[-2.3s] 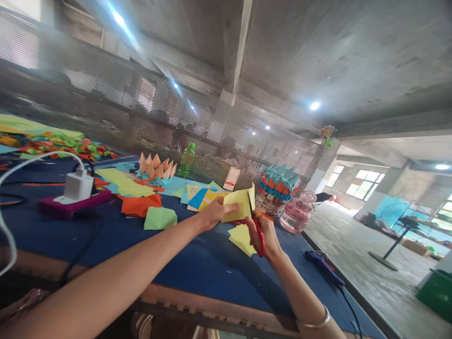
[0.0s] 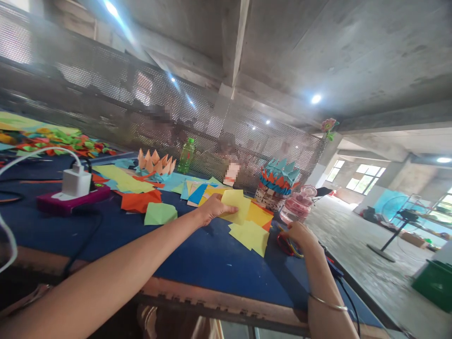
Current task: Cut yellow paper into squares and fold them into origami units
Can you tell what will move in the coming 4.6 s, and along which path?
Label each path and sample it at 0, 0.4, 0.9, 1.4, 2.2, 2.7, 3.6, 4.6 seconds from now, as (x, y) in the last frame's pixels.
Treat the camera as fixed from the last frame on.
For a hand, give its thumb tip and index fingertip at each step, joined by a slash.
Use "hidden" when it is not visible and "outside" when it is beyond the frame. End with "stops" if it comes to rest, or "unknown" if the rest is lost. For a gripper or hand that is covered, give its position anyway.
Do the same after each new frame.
yellow paper square: (235, 206) (235, 210) (232, 209) (228, 204) (233, 206) (226, 201) (229, 204) (233, 205)
yellow paper strip: (256, 238) (256, 237) (262, 219) (265, 214) (241, 233) (260, 247) (250, 207) (252, 207)
left hand: (241, 211)/(238, 205) (240, 218)/(236, 210) (236, 216)/(234, 207) (231, 209)/(228, 202) (242, 220)/(239, 212) (227, 198)/(229, 199) (241, 206)/(238, 199) (238, 199)/(238, 201)
right hand: (282, 228)/(284, 227) (250, 224)/(255, 222) (268, 213)/(270, 218) (265, 210)/(260, 215) (246, 216)/(244, 220) (259, 232)/(267, 234) (254, 207)/(251, 209) (244, 212)/(248, 218)

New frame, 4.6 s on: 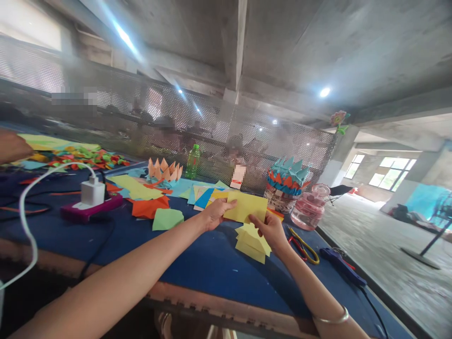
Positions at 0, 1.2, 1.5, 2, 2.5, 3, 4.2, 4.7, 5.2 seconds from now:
right hand: (249, 215)/(254, 221) (255, 210)/(254, 224) (255, 211)/(251, 224) (255, 211)/(251, 223) (250, 213)/(250, 225) (250, 216)/(253, 224) (244, 224)/(246, 221) (244, 225)/(247, 223) (244, 224)/(247, 226)

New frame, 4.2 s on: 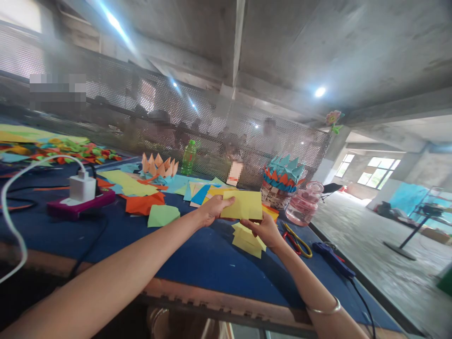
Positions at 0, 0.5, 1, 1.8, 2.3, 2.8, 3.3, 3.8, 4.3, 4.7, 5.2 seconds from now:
red-handled scissors: (292, 241) (292, 241) (292, 241) (292, 241) (292, 240) (291, 220) (253, 219) stops
yellow paper square: (234, 204) (235, 204) (235, 204) (236, 206) (234, 206) (230, 200) (218, 185) (222, 191) (223, 193) stops
yellow paper strip: (250, 205) (250, 205) (251, 205) (252, 207) (248, 205) (244, 196) (231, 178) (236, 186) stops
left hand: (238, 199)/(241, 200) (239, 199)/(241, 200) (241, 199)/(242, 201) (243, 207)/(243, 205) (241, 208)/(239, 199) (236, 199)/(234, 195) (225, 185)/(221, 184) (231, 193)/(229, 191) (232, 195)/(230, 192) stops
right hand: (241, 220)/(243, 218) (240, 221)/(244, 220) (241, 221)/(243, 222) (244, 216)/(244, 223) (292, 238)/(292, 236) (277, 219)/(279, 212) (248, 207)/(245, 220) (243, 209)/(244, 217) (242, 209)/(244, 219) (242, 210)/(244, 220) (242, 210)/(247, 227)

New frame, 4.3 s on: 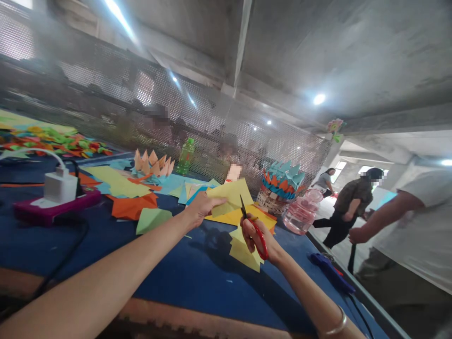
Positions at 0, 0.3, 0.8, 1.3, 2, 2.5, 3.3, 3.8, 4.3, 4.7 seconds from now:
yellow paper square: (222, 199) (223, 200) (224, 200) (224, 200) (225, 201) (227, 206) (229, 207) (230, 212) stops
yellow paper strip: (237, 194) (238, 194) (239, 195) (239, 196) (239, 196) (242, 201) (243, 203) (243, 206) stops
left hand: (232, 202)/(230, 198) (232, 203)/(229, 198) (234, 204)/(230, 199) (234, 203)/(230, 199) (234, 204)/(231, 199) (238, 207)/(235, 202) (240, 208)/(236, 203) (241, 213)/(238, 204) stops
right hand: (244, 219)/(244, 229) (244, 220)/(244, 229) (244, 219)/(247, 237) (243, 220)/(250, 240) (241, 223)/(248, 234) (243, 222)/(247, 239) (243, 222)/(247, 234) stops

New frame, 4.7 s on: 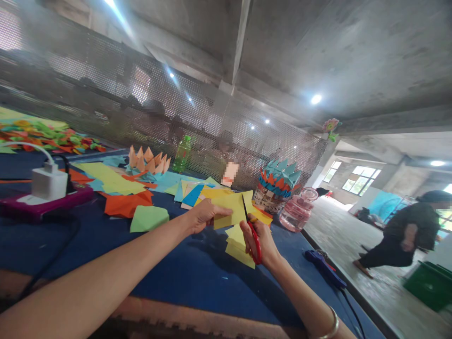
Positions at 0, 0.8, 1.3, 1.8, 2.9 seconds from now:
red-handled scissors: (252, 232) (253, 232) (254, 233) (255, 234) (267, 226)
right hand: (239, 221)/(244, 231) (239, 222)/(246, 232) (240, 222)/(246, 231) (242, 218)/(247, 233) (256, 214)/(257, 224)

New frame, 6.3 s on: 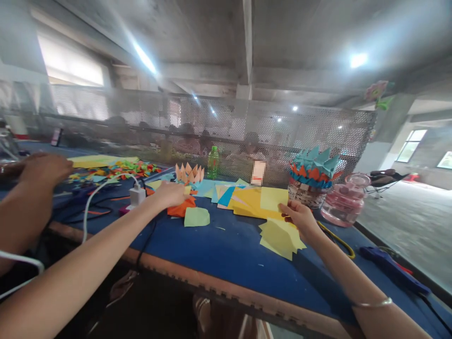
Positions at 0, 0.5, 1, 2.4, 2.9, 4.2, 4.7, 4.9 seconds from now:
yellow paper square: (273, 200) (275, 200) (268, 203) (285, 198) (264, 209) (264, 209) (265, 210) (261, 205)
stack of yellow paper squares: (281, 238) (281, 238) (281, 238) (276, 205) (266, 212) (265, 212) (265, 211) (261, 208)
right hand: (278, 205)/(281, 209) (279, 205)/(281, 208) (273, 208)/(276, 213) (282, 203)/(279, 199) (271, 219)/(272, 209) (264, 220)/(268, 205) (271, 214)/(272, 211) (275, 210)/(274, 206)

